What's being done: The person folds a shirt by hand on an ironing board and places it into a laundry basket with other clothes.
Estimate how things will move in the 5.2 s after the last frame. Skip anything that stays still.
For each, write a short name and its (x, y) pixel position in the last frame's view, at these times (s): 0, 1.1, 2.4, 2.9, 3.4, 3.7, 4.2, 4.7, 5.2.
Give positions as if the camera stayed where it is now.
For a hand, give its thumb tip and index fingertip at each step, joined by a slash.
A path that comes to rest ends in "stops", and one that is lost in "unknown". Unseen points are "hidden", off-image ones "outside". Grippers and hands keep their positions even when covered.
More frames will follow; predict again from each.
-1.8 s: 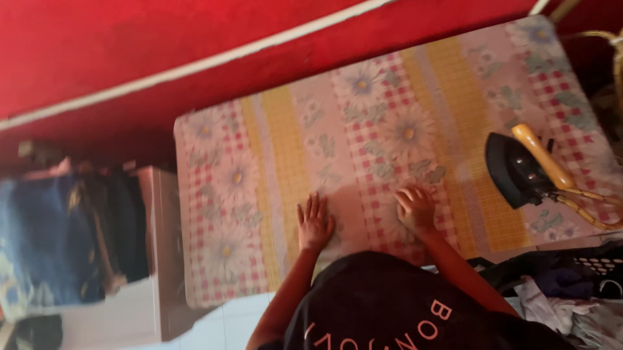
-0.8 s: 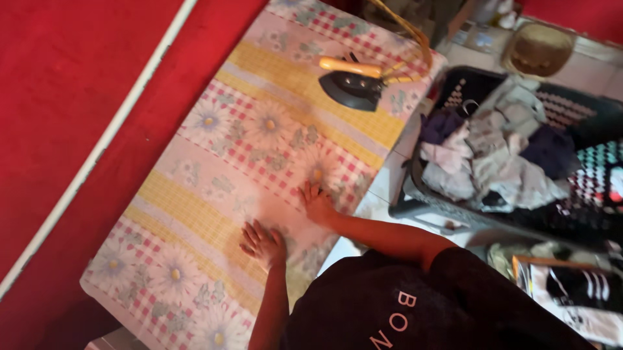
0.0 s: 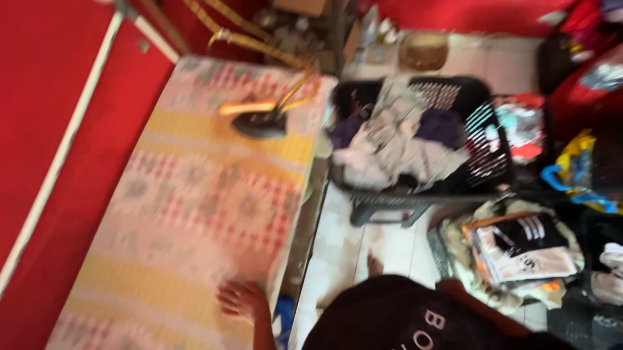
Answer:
light gray-green T-shirt: (407, 146) (435, 134) outside outside outside outside outside outside (579, 336)
left hand: (245, 272)/(222, 272) (438, 192)/(441, 184) outside outside outside outside outside outside outside
right hand: (432, 284)/(434, 283) (426, 190)/(426, 181) outside outside outside outside outside outside outside/(611, 254)

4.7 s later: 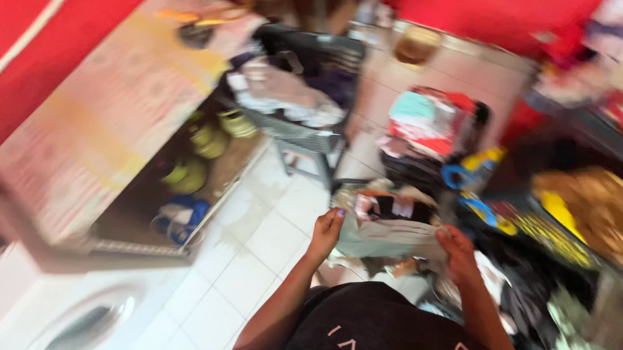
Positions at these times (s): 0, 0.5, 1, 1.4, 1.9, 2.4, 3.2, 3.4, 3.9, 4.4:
light gray-green T-shirt: (387, 236) (263, 199) (164, 130) (59, 73) (112, 105) (134, 115) (123, 107) (84, 80) (121, 105) (138, 114)
left hand: (344, 212)/(346, 221) (204, 241)/(199, 224) (89, 177)/(84, 165) outside (82, 131)/(72, 130) (124, 149)/(120, 146) (45, 136)/(44, 135) outside (110, 144)/(92, 138) (130, 152)/(113, 149)
right hand: (441, 234)/(436, 231) (317, 167)/(313, 160) (199, 51)/(204, 51) outside/(128, 0) (128, 81)/(129, 76) (156, 79)/(159, 78) (173, 54)/(177, 57) (160, 9)/(160, 6) (143, 95)/(141, 81) (170, 97)/(180, 92)

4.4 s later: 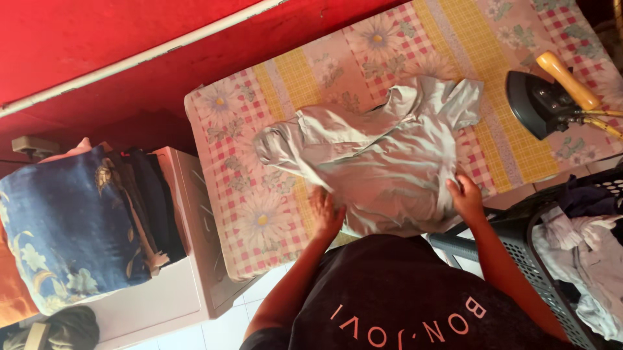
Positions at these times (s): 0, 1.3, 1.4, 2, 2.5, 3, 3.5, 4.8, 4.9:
light gray-green T-shirt: (380, 160) (395, 169) (392, 169) (386, 185) (383, 186) (355, 187) (361, 191) (345, 169) (346, 168)
left hand: (344, 204)/(327, 188) (315, 219)/(306, 223) (331, 225)/(318, 229) (325, 269)/(320, 271) (290, 201)/(281, 200) (247, 208)/(232, 211) (296, 188)/(285, 178) (296, 192)/(275, 180) (326, 197)/(311, 180)
right hand: (444, 180)/(454, 174) (476, 125)/(492, 104) (439, 150)/(441, 134) (430, 193)/(426, 183) (455, 136)/(460, 123) (430, 107)/(443, 86) (421, 150)/(437, 132) (400, 142)/(419, 125) (355, 173)/(358, 154)

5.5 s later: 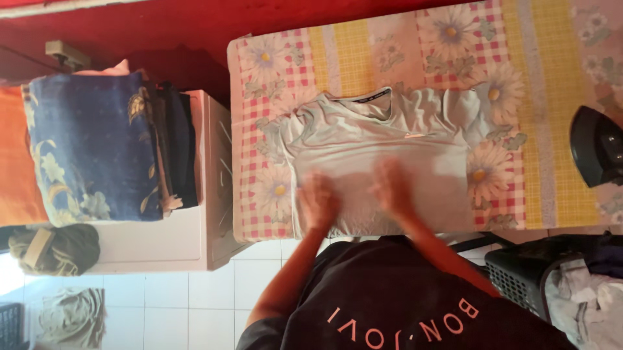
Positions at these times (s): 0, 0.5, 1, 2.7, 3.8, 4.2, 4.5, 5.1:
light gray-green T-shirt: (378, 160) (380, 167) (370, 169) (428, 80) (385, 135) (386, 142) (390, 140) (407, 53)
left hand: (335, 195)/(325, 176) (300, 199)/(277, 189) (309, 222)/(302, 225) (251, 80)/(242, 65) (352, 181)/(341, 166) (300, 213)/(277, 207) (312, 218)/(296, 212) (186, 77)/(168, 69)
right hand: (390, 181)/(402, 161) (444, 168)/(480, 157) (444, 207)/(457, 194) (611, 84)/(607, 82) (389, 181)/(387, 165) (502, 160)/(527, 147) (496, 163)/(511, 157) outside

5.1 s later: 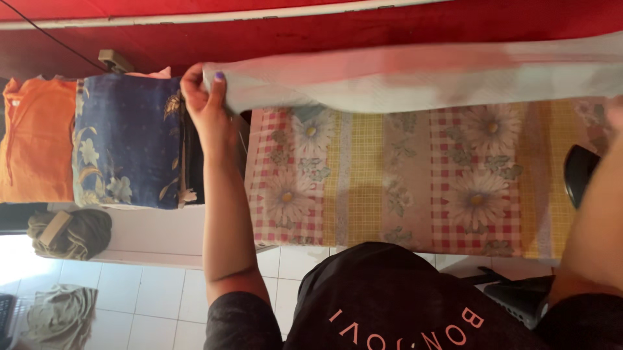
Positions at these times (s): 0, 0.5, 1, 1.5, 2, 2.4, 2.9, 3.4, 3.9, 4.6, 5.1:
light gray-green T-shirt: (409, 80) (379, 144) (374, 167) (377, 171) (378, 166) (386, 166) (385, 169) (389, 169) (388, 173) (391, 173) (392, 155)
left hand: (220, 80)/(207, 72) (268, 202)/(261, 194) (285, 221)/(272, 208) (345, 209)/(334, 191) (346, 210)/(334, 191) (346, 210)/(334, 191) (346, 209)/(334, 190) (316, 224)/(303, 206) (284, 231)/(261, 223) (267, 237)/(265, 232) (273, 188)/(269, 182)
right hand: (613, 54)/(619, 49) (503, 195)/(513, 189) (477, 202)/(482, 193) (461, 191)/(470, 173) (454, 109)/(461, 105) (483, 102)/(500, 89) (468, 158)/(484, 142) (447, 209)/(459, 192) (489, 230)/(505, 225) (527, 236)/(530, 229) (495, 172)/(504, 165)

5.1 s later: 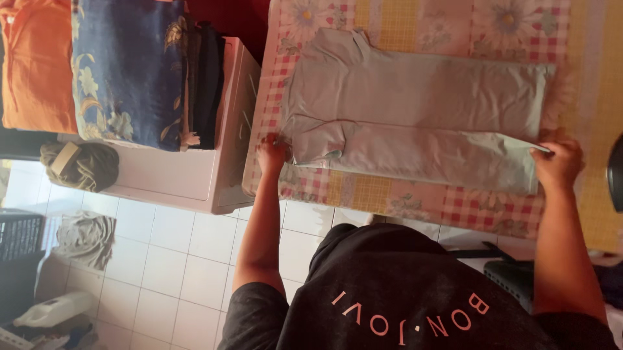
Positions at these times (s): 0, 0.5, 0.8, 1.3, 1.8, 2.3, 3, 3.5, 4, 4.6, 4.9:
light gray-green T-shirt: (414, 117) (417, 120) (415, 118) (413, 122) (407, 129) (418, 126) (415, 125) (411, 123) (410, 124) (411, 128) (421, 126)
left hand: (282, 140)/(278, 134) (280, 140)/(276, 141) (276, 134)/(275, 136) (271, 162)/(265, 162) (366, 184)/(362, 160) (305, 164)/(295, 157) (300, 135)/(290, 131) (331, 156)/(306, 132) (371, 156)/(355, 130) (309, 80)/(290, 66) (306, 64)/(301, 64)
right hand: (527, 147)/(539, 140) (518, 157)/(524, 156) (527, 149)/(528, 153) (541, 169)/(549, 163) (460, 174)/(469, 159) (405, 167)/(401, 161) (347, 157)/(346, 149) (448, 167)/(463, 145) (441, 145)/(453, 125) (522, 73)/(532, 58) (535, 78)/(539, 73)

